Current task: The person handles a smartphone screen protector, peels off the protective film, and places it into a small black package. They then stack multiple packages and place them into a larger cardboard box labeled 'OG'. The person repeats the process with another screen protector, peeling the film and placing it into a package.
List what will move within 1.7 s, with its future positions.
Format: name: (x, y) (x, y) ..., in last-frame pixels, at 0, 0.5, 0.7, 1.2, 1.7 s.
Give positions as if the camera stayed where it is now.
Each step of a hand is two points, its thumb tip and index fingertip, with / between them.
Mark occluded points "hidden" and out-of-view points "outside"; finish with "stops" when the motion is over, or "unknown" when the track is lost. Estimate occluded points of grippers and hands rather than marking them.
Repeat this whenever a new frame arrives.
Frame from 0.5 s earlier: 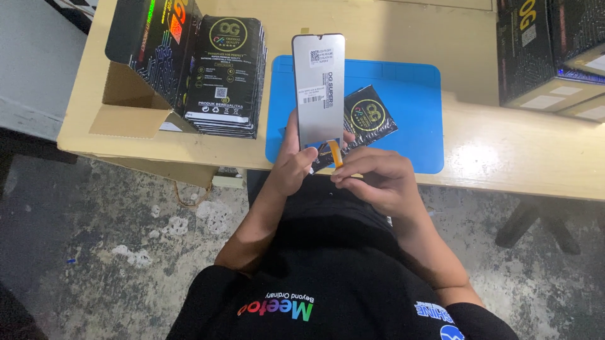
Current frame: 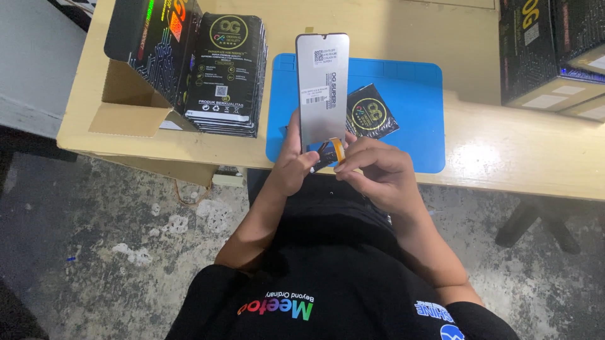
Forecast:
smartphone screen with orange flex cable: (323, 93) (326, 95) (327, 96) (371, 108) (400, 115)
left hand: (319, 154)/(317, 101) (325, 152)/(320, 102) (326, 148)/(322, 99) (340, 148)/(350, 103) (364, 174)/(370, 114)
right hand: (340, 175)/(340, 171) (349, 162)/(346, 150) (358, 154)/(367, 120) (368, 158)/(374, 111) (388, 139)/(386, 125)

